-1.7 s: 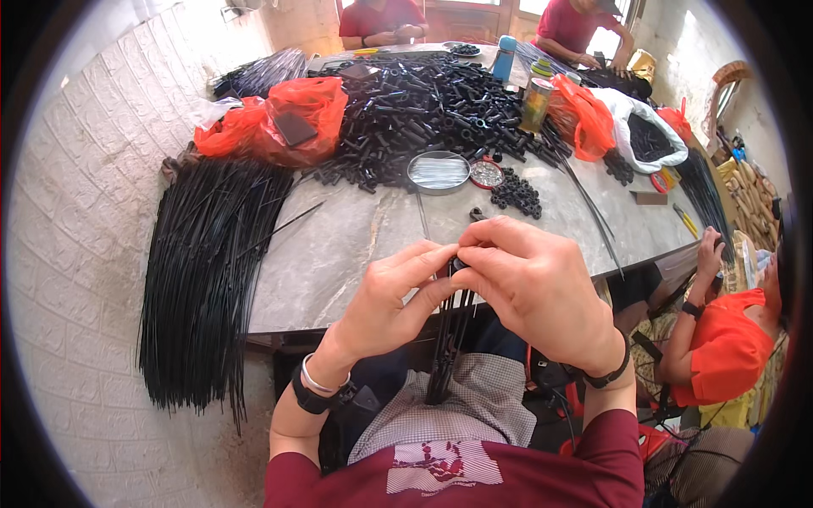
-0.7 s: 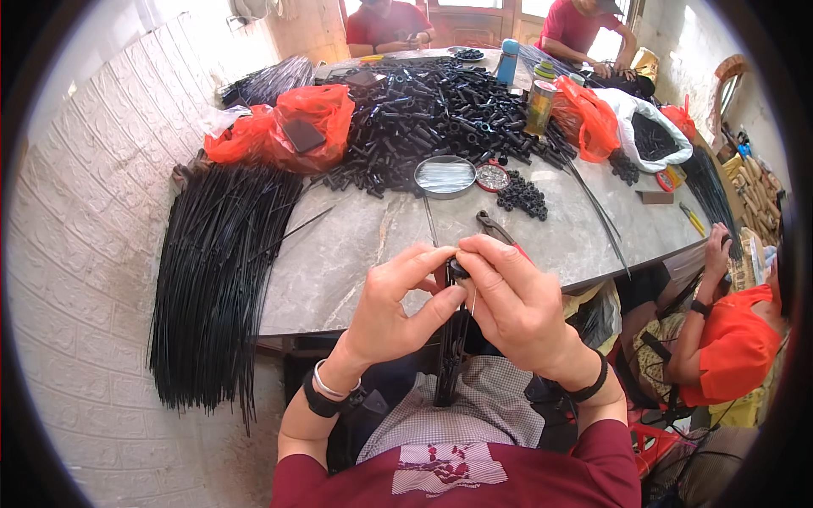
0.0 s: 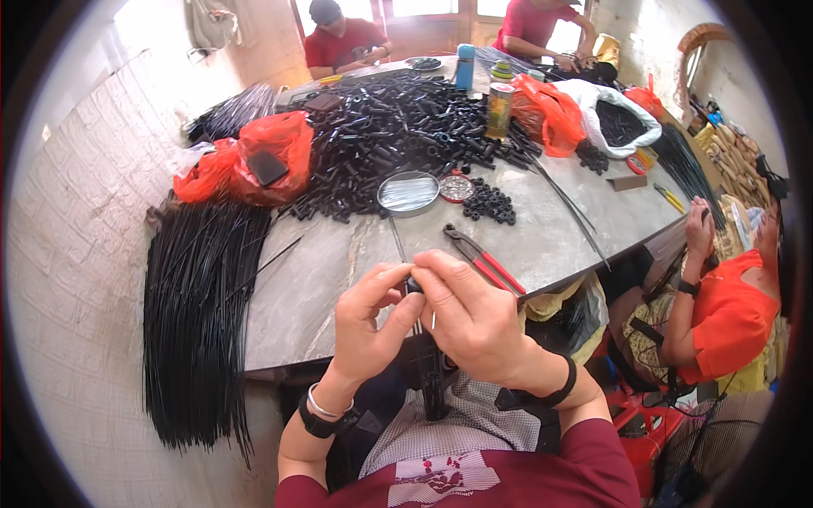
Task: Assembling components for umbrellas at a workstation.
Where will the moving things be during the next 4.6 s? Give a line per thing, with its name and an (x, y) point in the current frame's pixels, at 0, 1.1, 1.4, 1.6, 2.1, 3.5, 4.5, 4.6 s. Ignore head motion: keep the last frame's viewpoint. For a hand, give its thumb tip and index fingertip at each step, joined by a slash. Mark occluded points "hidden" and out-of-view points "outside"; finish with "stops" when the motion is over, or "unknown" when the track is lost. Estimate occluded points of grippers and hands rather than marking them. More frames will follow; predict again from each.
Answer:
left hand: (420, 303)/(414, 264) (424, 298)/(427, 266) (416, 308)/(427, 278) (412, 313)/(423, 283) (402, 316)/(422, 299) (400, 295)/(423, 280) (418, 283)/(425, 250) (419, 283)/(426, 251)
right hand: (427, 303)/(423, 265) (438, 290)/(436, 272) (446, 309)/(440, 279) (436, 305)/(428, 295) (436, 311)/(428, 299) (440, 300)/(443, 287) stops

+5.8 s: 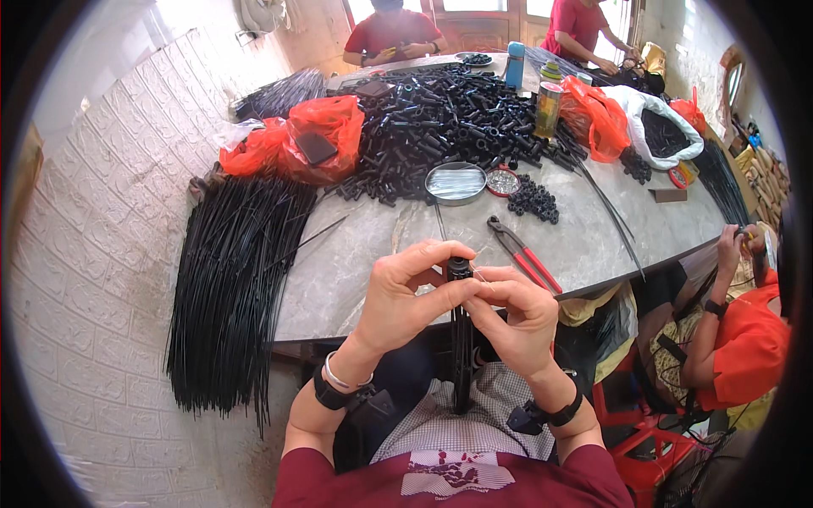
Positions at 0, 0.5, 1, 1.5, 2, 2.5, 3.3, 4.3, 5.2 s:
black umbrella rib assembly with round hub: (461, 337) (453, 337) (444, 331) (446, 338) (394, 321) (386, 316) (402, 323) (394, 306) (383, 330)
red-handled pincers: (523, 254) (523, 254) (523, 254) (523, 254) (516, 253) (522, 240) (459, 351) (504, 272) (529, 276)
left hand: (469, 287)/(471, 252) (461, 285)/(463, 255) (446, 279)/(456, 243) (428, 269)/(456, 241) (283, 296)/(377, 259) (355, 271)/(404, 269) (382, 286)/(428, 297) (363, 273)/(415, 274) (344, 302)/(385, 291)
right hand: (465, 303)/(467, 285) (460, 298)/(461, 287) (448, 293)/(452, 276) (439, 309)/(432, 317) (503, 266)/(515, 243) (524, 259)/(530, 254) (485, 360)/(468, 371) (506, 288)/(510, 256) (405, 330)/(404, 316)

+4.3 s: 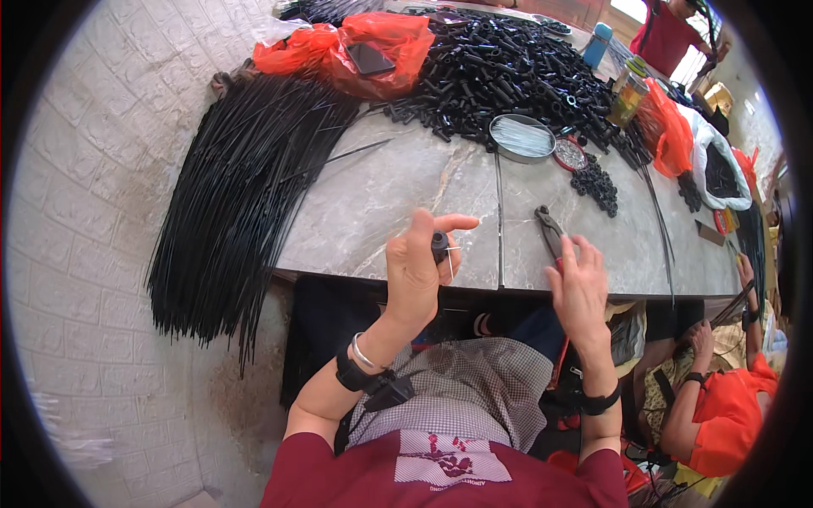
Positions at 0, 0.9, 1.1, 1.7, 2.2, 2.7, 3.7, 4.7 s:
black umbrella rib assembly with round hub: (441, 260) (424, 288) (425, 292) (385, 314) (452, 259) (457, 258) (455, 254) (458, 265)
red-handled pincers: (556, 251) (594, 269) (594, 269) (563, 258) (547, 295) (512, 297) (518, 286) (509, 328)
left hand: (416, 211)/(472, 228) (383, 243)/(430, 238) (390, 255)/(427, 245) (189, 259)/(249, 252) (432, 205)/(481, 248) (436, 210)/(482, 235) (434, 202)/(482, 239) (446, 219)/(478, 253)
right hand: (552, 269)/(567, 236) (454, 296)/(455, 278) (454, 296)/(449, 300) (544, 268)/(568, 247) (545, 333)/(539, 296) (529, 324)/(530, 280) (541, 316)/(538, 273) (518, 382)/(505, 352)

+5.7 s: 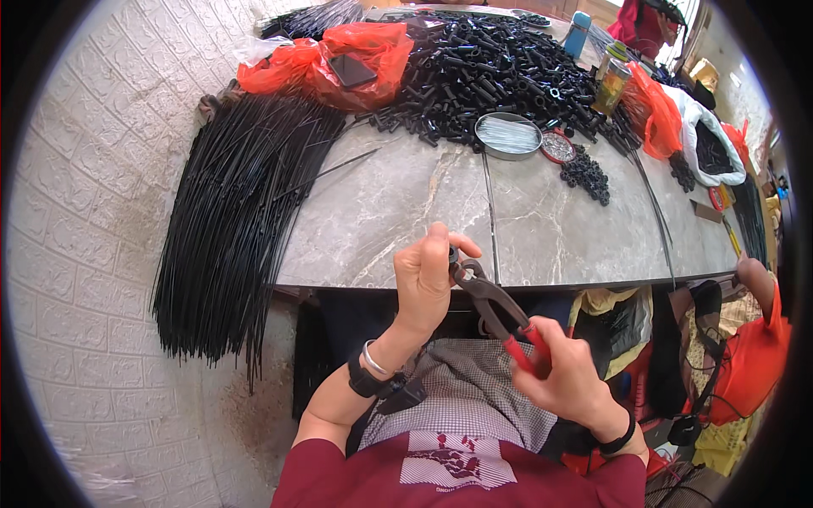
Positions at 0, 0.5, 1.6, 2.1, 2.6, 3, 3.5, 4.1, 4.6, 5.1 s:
black umbrella rib assembly with round hub: (453, 269) (440, 269) (424, 258) (410, 252) (410, 283) (418, 296) (411, 293) (414, 294) (415, 302) (413, 322)
red-handled pincers: (511, 325) (483, 329) (480, 369) (569, 237) (573, 243) stops
left hand: (433, 223)/(471, 259) (425, 220)/(462, 267) (402, 209)/(458, 245) (403, 253)/(428, 243) (393, 283)/(426, 279) (406, 290)/(439, 285) (400, 295)/(431, 290) (405, 297)/(434, 290) (403, 308)/(433, 295) (397, 318)/(426, 299)
right hand: (519, 365)/(527, 324) (498, 369)/(473, 338) (505, 380)/(496, 395) (571, 252)/(585, 223) (503, 302)/(515, 244) (533, 217)/(528, 204) (556, 134)/(553, 132) (556, 151)/(553, 150) (590, 136)/(581, 131) (564, 209)/(556, 199)

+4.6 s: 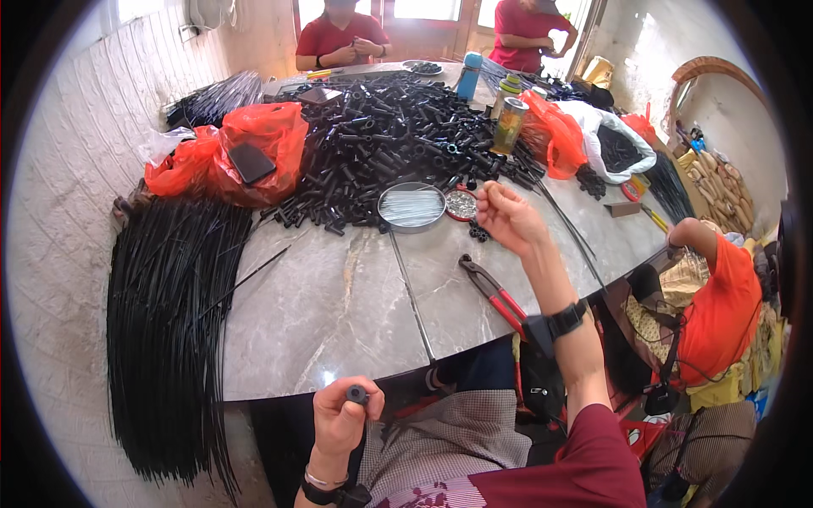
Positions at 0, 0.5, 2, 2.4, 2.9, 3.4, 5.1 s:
black umbrella rib assembly with round hub: (360, 400) (363, 419) (354, 380) (360, 380) (360, 382) (362, 384) (340, 390)
red-handled pincers: (494, 293) (494, 293) (494, 293) (494, 293) (494, 293) (494, 293) (413, 430)
left hand: (350, 411)/(375, 388) (348, 421)/(369, 395) (348, 383)/(354, 349) (358, 386)/(361, 353) (358, 385)/(362, 354) (359, 388)/(365, 356) (300, 359)/(366, 365)
right hand: (494, 188)/(484, 186) (480, 279)/(470, 273) (369, 372)/(361, 366) (381, 370)/(369, 359) (377, 372)/(369, 363) (376, 375)/(369, 371) (440, 437)/(411, 433)

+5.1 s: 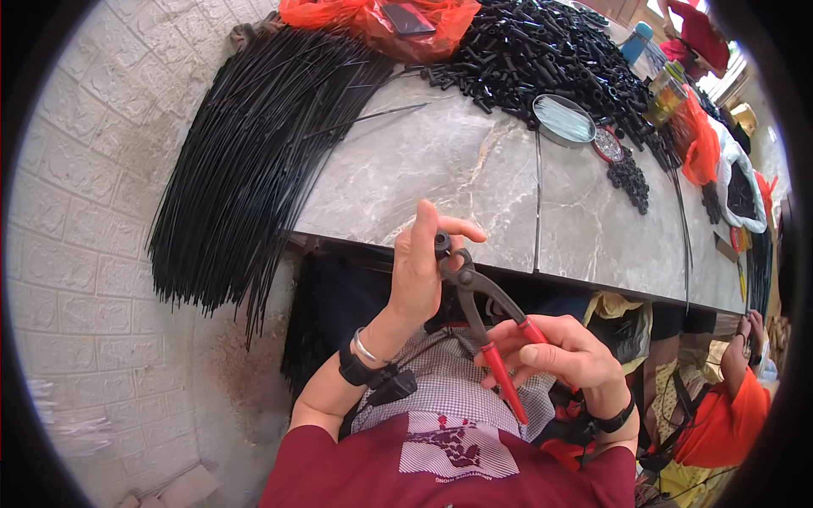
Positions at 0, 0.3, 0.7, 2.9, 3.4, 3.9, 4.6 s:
black umbrella rib assembly with round hub: (443, 254) (445, 258) (448, 259) (509, 349) (323, 360) hidden hidden
red-handled pincers: (500, 330) (506, 325) (509, 330) (592, 220) stops
left hand: (418, 201)/(479, 240) (422, 208)/(478, 247) (421, 211)/(480, 243) (436, 355)/(434, 341) (323, 376)/(314, 375) (319, 362)/(308, 349) (303, 249)/(294, 214)
right hand: (525, 350)/(490, 335) (530, 343)/(501, 341) (523, 348)/(504, 355) (602, 320)/(608, 277) (560, 244)/(553, 237) (535, 263)/(527, 256) (530, 258)/(521, 251)

